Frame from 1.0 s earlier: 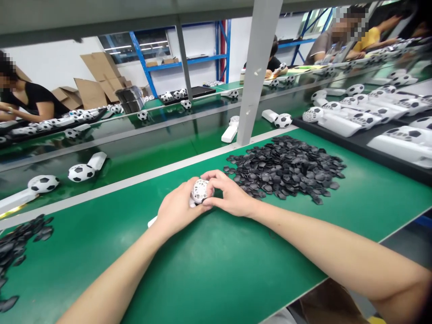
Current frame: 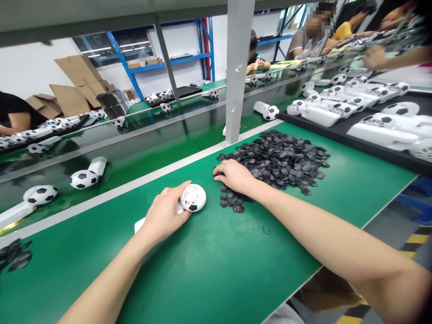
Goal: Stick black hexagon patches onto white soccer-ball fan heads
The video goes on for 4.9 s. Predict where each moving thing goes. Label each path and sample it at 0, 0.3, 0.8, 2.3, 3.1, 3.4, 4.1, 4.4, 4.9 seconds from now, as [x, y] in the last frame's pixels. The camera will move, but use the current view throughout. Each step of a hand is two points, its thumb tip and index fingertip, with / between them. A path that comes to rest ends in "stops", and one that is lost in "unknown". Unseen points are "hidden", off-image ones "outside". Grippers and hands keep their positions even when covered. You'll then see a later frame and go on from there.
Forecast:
black hexagon patch: [193, 207] [183, 208] [182, 205] hidden hidden hidden hidden hidden hidden
black hexagon patch: [219, 174] [220, 172] [204, 188] [191, 207] [183, 213] [181, 213] hidden hidden hidden
black hexagon patch: hidden hidden hidden [222, 184] [201, 192] [197, 206] [197, 207] [191, 206] [183, 208]
black hexagon patch: hidden hidden hidden hidden hidden hidden hidden [218, 189] [207, 185]
left hand: [186, 209]/[191, 183] [175, 207]/[192, 183] [176, 203]/[190, 182] [202, 208]/[191, 186] [198, 217]/[197, 189] [196, 218]/[200, 193] [200, 211]/[198, 193] [195, 210]/[191, 190] [190, 211]/[189, 190]
right hand: [216, 177]/[215, 176] [217, 179]/[217, 177] [208, 187]/[201, 191] [223, 191]/[221, 187] [205, 193]/[198, 193] [199, 208]/[199, 207] [193, 200]/[209, 200] [217, 199]/[216, 193] [208, 189]/[206, 191]

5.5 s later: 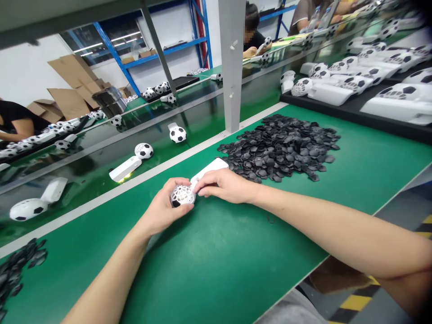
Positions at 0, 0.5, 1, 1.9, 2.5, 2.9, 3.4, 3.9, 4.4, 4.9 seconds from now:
white soccer-ball handheld fan: [184, 193] [185, 193] [188, 193] [119, 163] [132, 158] stops
white soccer-ball handheld fan: [36, 204] [36, 204] [36, 204] [36, 204] [65, 180] [124, 189] [188, 182] [187, 184] [196, 179] [196, 185]
black hexagon patch: hidden hidden hidden hidden hidden [217, 165] [217, 171] [198, 190] [199, 191] [196, 196]
left hand: [192, 203]/[190, 185] [194, 203]/[193, 185] [197, 200]/[192, 184] [128, 165]/[120, 162] [102, 179]/[97, 178] [158, 203]/[158, 183] [194, 190]/[186, 191] [204, 200]/[192, 169] [203, 193]/[195, 175] [194, 199]/[193, 173]
right hand: [202, 194]/[194, 195] [199, 194]/[191, 200] [192, 196]/[197, 184] [217, 178]/[213, 166] [229, 172]/[230, 177] [225, 168]/[222, 174] [219, 171]/[221, 177] [201, 192]/[202, 195] [199, 192]/[192, 176] [217, 165]/[217, 164]

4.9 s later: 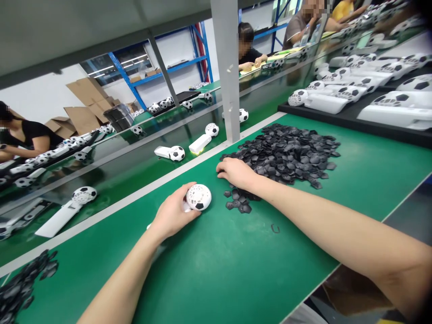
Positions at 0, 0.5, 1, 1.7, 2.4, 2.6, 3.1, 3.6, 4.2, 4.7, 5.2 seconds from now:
black hexagon patch: [199, 206] [186, 207] hidden hidden hidden hidden hidden hidden hidden hidden hidden
black hexagon patch: [219, 172] [208, 188] [197, 201] [198, 202] [188, 213] [186, 213] hidden hidden hidden hidden hidden
black hexagon patch: hidden hidden hidden hidden [209, 190] [204, 199] [200, 206] [201, 207] [191, 212] hidden hidden
black hexagon patch: hidden hidden hidden hidden hidden hidden hidden [232, 169] [215, 183] [201, 207] [200, 206]
left hand: [197, 210]/[196, 184] [180, 204]/[193, 182] [205, 204]/[197, 187] unknown
right hand: [219, 175]/[219, 174] [211, 190]/[207, 192] [200, 203]/[201, 200] [202, 201]/[198, 189] [216, 193]/[210, 193] [208, 199]/[203, 200] [200, 209]/[203, 201] [228, 173]/[232, 171] [221, 185]/[214, 187] [205, 206]/[204, 209] [202, 204]/[205, 203]

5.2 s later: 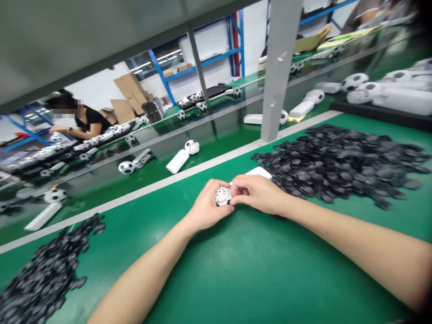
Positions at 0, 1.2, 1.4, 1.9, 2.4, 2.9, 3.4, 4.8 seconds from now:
white soccer-ball handheld fan: [225, 195] [178, 154] stops
white soccer-ball handheld fan: [133, 164] [149, 157] [147, 167] [189, 196] [195, 195] [216, 187] [219, 196] [225, 197]
black hexagon patch: hidden hidden hidden hidden hidden [250, 174] [243, 181] [226, 204]
left hand: [232, 208]/[231, 189] [153, 158]/[149, 156] [155, 164]/[149, 161] [195, 216]/[201, 187] [200, 211]/[198, 186] [219, 185]/[208, 183] [227, 206]/[218, 184] [224, 210]/[224, 183]

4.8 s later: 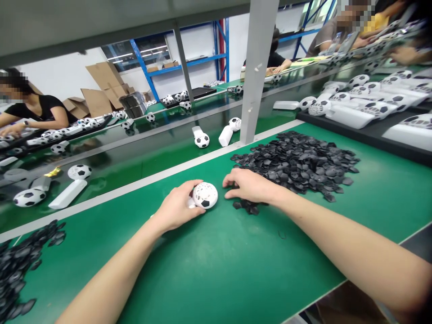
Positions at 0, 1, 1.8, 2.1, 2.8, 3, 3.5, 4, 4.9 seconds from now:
black hexagon patch: [205, 203] [196, 206] hidden hidden hidden hidden hidden hidden hidden
black hexagon patch: hidden [213, 198] [209, 202] [209, 202] [202, 209] [199, 210] hidden hidden hidden
black hexagon patch: hidden hidden hidden hidden [226, 187] [221, 189] [211, 206] [209, 205] [192, 212]
left hand: [203, 209]/[204, 182] [203, 211]/[208, 183] [215, 207]/[209, 186] [215, 206]/[210, 188] [211, 213]/[211, 186] [212, 215]/[215, 189] [218, 216]/[217, 194] [214, 211]/[213, 193] [198, 220]/[206, 193]
right hand: [224, 195]/[222, 188] [218, 198]/[213, 203] [212, 203]/[203, 187] [211, 202]/[205, 187] [230, 194]/[227, 193] [222, 194]/[217, 193] [213, 214]/[216, 209] [209, 206]/[219, 200] [224, 181]/[217, 180]

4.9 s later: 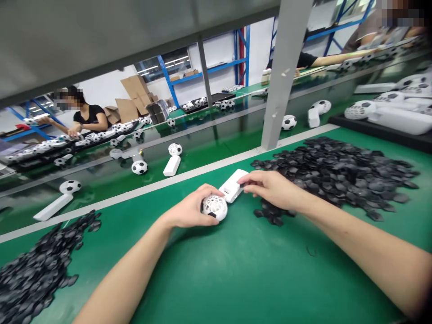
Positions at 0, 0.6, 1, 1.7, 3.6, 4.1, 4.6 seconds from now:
white soccer-ball handheld fan: [217, 203] [220, 206] [219, 204] [214, 215] hidden hidden [243, 147]
white soccer-ball handheld fan: [123, 154] [123, 154] [123, 154] [123, 154] [151, 143] [66, 161] hidden
black hexagon patch: [242, 184] [228, 205] [224, 210] [225, 210] hidden hidden hidden
left hand: [218, 223]/[226, 197] [216, 223]/[229, 200] [228, 217]/[227, 199] [229, 222]/[220, 194] outside [148, 188]/[156, 183] [195, 192]/[226, 192]
right hand: [245, 186]/[237, 186] [232, 210]/[230, 212] [226, 212]/[225, 211] [235, 205]/[228, 184] outside [173, 164]/[175, 153] [263, 218]/[259, 204]

